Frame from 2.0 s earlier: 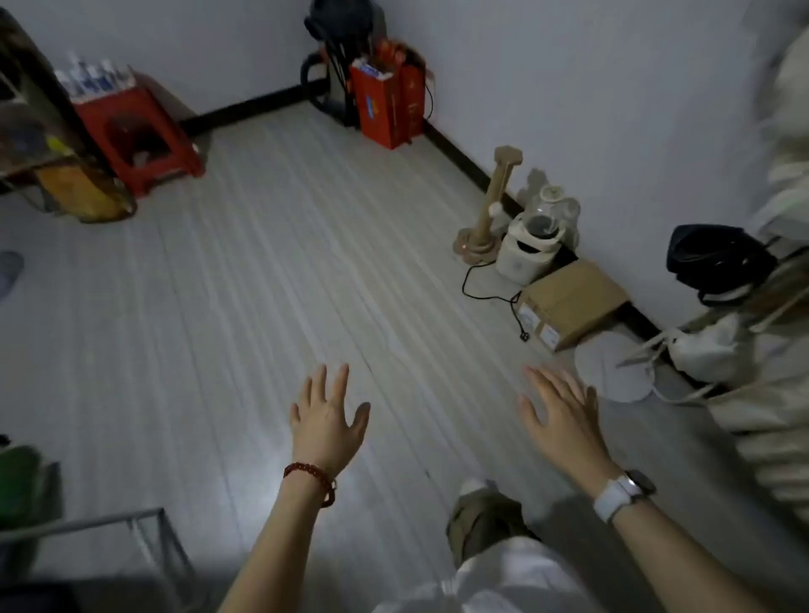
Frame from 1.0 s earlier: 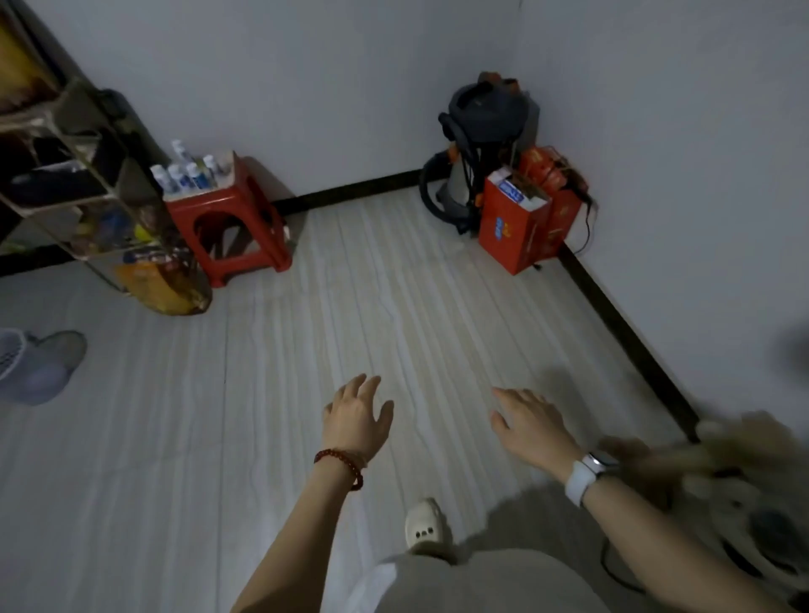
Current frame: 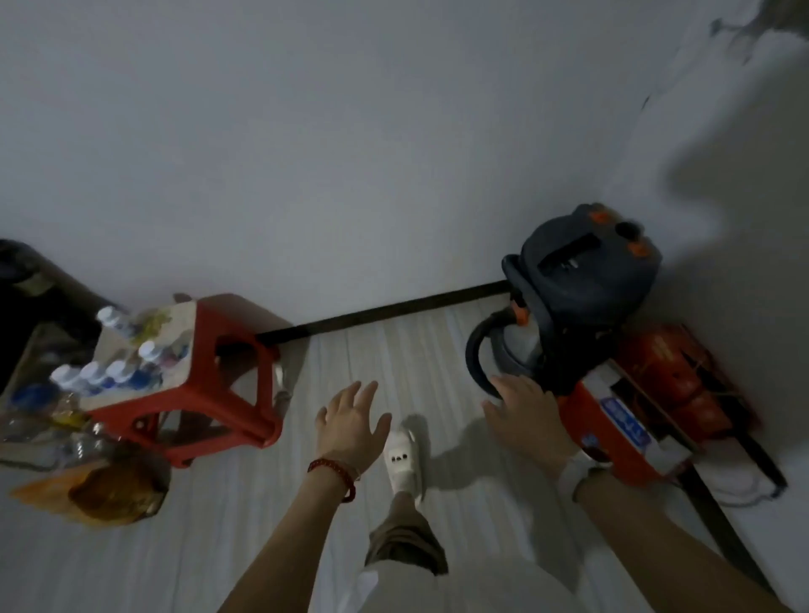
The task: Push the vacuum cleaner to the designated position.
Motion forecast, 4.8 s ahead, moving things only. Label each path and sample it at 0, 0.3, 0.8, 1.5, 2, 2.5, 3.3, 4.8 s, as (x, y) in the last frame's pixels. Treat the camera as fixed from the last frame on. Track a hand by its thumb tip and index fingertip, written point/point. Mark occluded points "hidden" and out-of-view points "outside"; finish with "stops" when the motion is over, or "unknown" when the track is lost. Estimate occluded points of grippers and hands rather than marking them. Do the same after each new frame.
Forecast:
grey canister vacuum cleaner: (576, 288) (576, 288) (576, 288) (569, 293) (515, 321) (471, 374) (400, 507) outside
black power cord with plug: hidden hidden (558, 166) (557, 194) hidden hidden (480, 431) outside
black ribbed vacuum hose with nozzle: (521, 303) (521, 303) (521, 303) (497, 298) (443, 317) (420, 436) (339, 438) outside
left hand: (389, 410)/(373, 376) (427, 236)/(422, 217) (539, 188)/(545, 179) (570, 223)/(583, 217) (522, 265)/(544, 269) (470, 329)/(493, 329) (415, 466)/(436, 500) outside
right hand: (485, 395)/(491, 371) (497, 248)/(508, 235) (573, 224)/(590, 229) (570, 241)/(578, 256) (514, 272)/(520, 290) (466, 344)/(480, 364) (389, 468)/(382, 491) outside

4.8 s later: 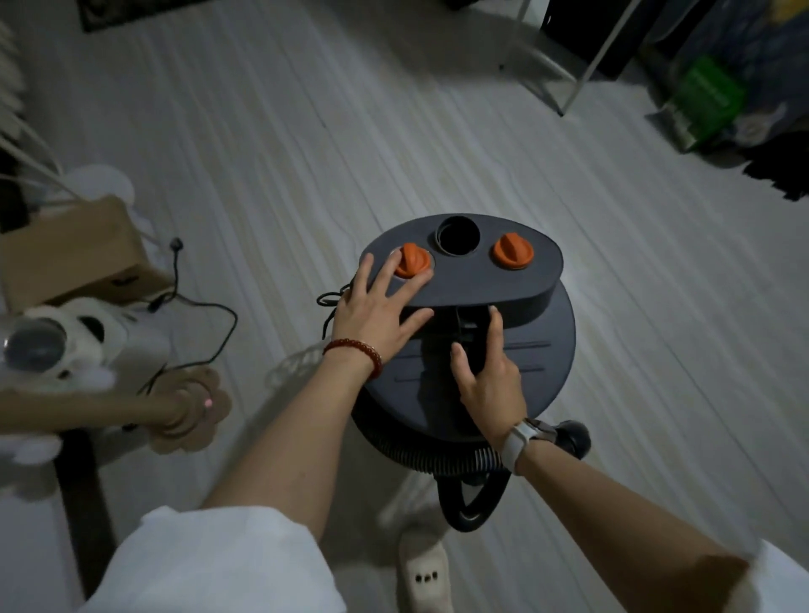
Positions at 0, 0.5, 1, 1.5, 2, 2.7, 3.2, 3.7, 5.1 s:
grey canister vacuum cleaner: (463, 329) (438, 91) outside outside outside outside stops
black power cord with plug: (331, 303) (329, 90) outside outside outside outside outside outside outside
black ribbed vacuum hose with nozzle: (436, 461) (427, 173) outside outside outside outside outside outside (358, 47)
left hand: (428, 306)/(426, 264) (410, 64)/(407, 36) outside outside outside outside outside outside outside
right hand: (455, 343)/(494, 298) (434, 80)/(463, 50) outside outside outside outside outside outside outside

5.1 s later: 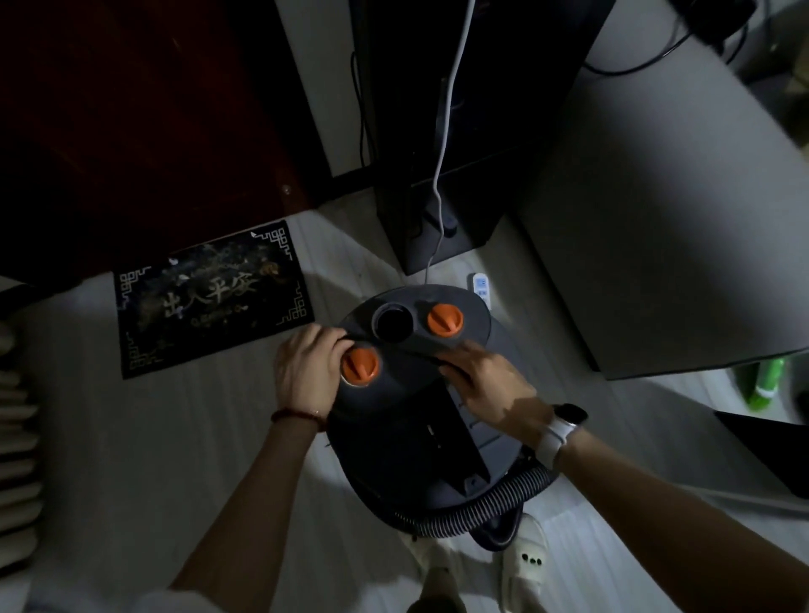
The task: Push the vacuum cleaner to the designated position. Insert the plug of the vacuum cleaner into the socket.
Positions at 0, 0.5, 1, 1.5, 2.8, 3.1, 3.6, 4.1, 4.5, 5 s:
black power cord with plug: (402, 350) (542, 269) (632, 327) (601, 335) (490, 279) (488, 282) (491, 287) (489, 294) stops
left hand: (343, 341)/(340, 347) (490, 236)/(485, 237) (596, 202)/(579, 216) (599, 300)/(596, 302) (486, 279)/(471, 264) (496, 299)/(471, 294) (483, 306)/(476, 290) (480, 308)/(474, 291) stops
right hand: (440, 363)/(424, 350) (579, 292)/(568, 284) (707, 158)/(682, 160) (643, 273)/(629, 276) (499, 269)/(502, 270) (498, 272)/(500, 271) (496, 280)/(497, 278) (495, 283)/(492, 282) (488, 294)/(486, 291) (492, 295)/(489, 293)

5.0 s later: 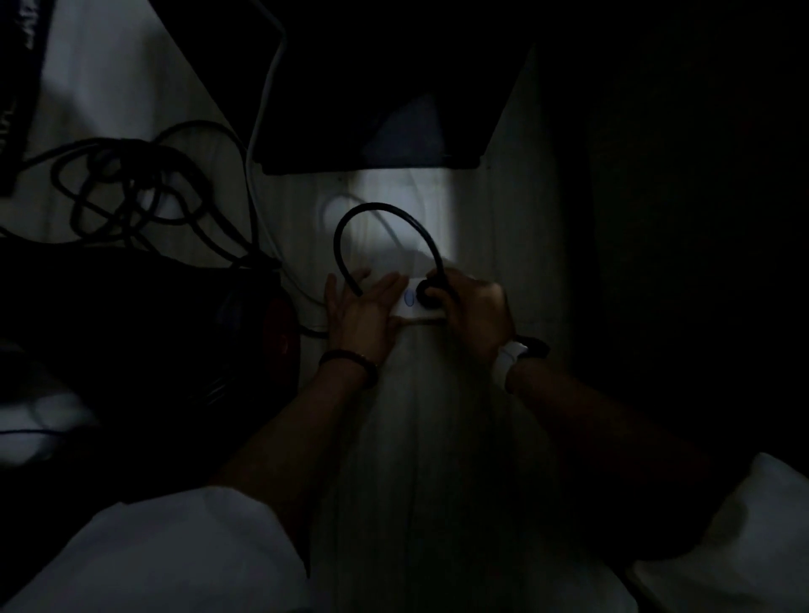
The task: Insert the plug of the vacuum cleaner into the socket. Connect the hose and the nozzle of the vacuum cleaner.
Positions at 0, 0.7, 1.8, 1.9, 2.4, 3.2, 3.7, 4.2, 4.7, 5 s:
grey canister vacuum cleaner: (126, 348) (126, 348) (126, 348) (126, 348) (126, 348) (126, 348) (126, 348) outside hidden hidden
black power cord with plug: (431, 293) (426, 302) (432, 313) (431, 310) (437, 319) (437, 319) (437, 319) (437, 319) (437, 319) hidden
white power strip: (423, 300) (419, 304) (442, 333) stops
left hand: (402, 311)/(401, 276) (391, 327)/(391, 285) (371, 301)/(367, 304) (366, 289)/(363, 286) (387, 306)/(348, 264) unknown
right hand: (432, 287)/(428, 277) (423, 298)/(418, 288) (429, 314)/(425, 309) (423, 313)/(423, 319) (444, 336)/(458, 276) unknown

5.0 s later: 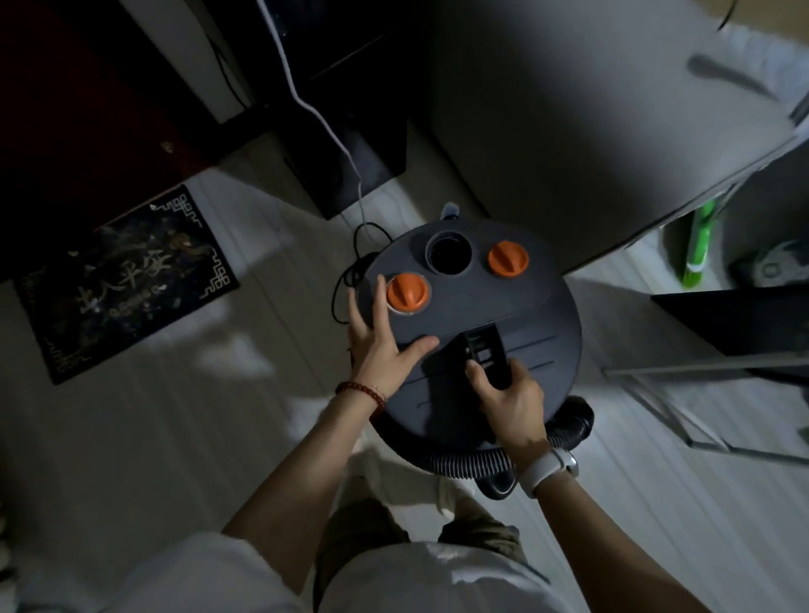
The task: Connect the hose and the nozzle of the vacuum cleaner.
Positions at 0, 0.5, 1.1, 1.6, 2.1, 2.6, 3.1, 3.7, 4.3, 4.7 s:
grey canister vacuum cleaner: (468, 335) (435, 248) (432, 228) stops
black ribbed vacuum hose with nozzle: (470, 465) (369, 350) (345, 300) (345, 307) (325, 260) (347, 140) (558, 243) (498, 337) outside outside
left hand: (434, 338)/(377, 275) (401, 183)/(385, 106) (334, 239)/(336, 200) (331, 282)/(319, 252) (316, 223)/(297, 208) (358, 91)/(332, 78) (479, 162)/(485, 152) (493, 349)/(484, 320) outside/(137, 568) outside
right hand: (468, 361)/(487, 379) (407, 227)/(410, 251) (398, 237)/(411, 240) (360, 344)/(386, 332) (322, 285)/(361, 272) (335, 178)/(382, 166) (529, 260)/(579, 256) (460, 426)/(479, 384) (219, 576)/(257, 518) outside

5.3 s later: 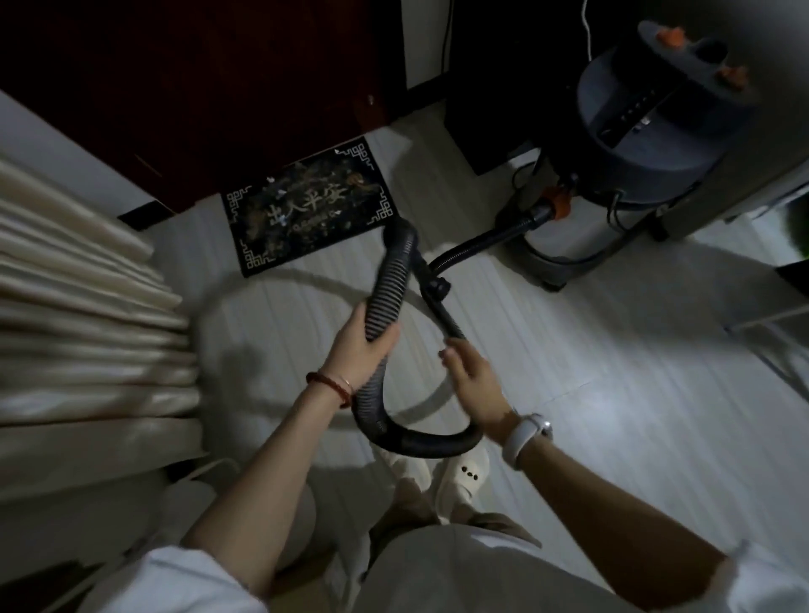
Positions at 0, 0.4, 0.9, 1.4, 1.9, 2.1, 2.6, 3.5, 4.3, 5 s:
black ribbed vacuum hose with nozzle: (389, 291) (408, 316) (349, 277) (343, 204) (502, 159) (577, 107) (634, 53) (665, 68) (632, 78) (581, 25)
left hand: (398, 317)/(388, 305) (378, 359)/(377, 318) (304, 218)/(331, 231) (358, 158)/(352, 162) (512, 161)/(503, 162) (606, 79)/(587, 96) (650, 45)/(646, 48) (673, 56)/(668, 59) (644, 62)/(630, 71) outside/(566, 1)
right hand: (443, 347)/(439, 337) (441, 230)/(431, 252) (345, 301)/(350, 290) (415, 235)/(416, 227) (535, 84)/(529, 102) (588, 29)/(582, 52) (692, 21)/(685, 22) (735, 81)/(728, 80) (674, 33)/(660, 36) (619, 73)/(608, 58)

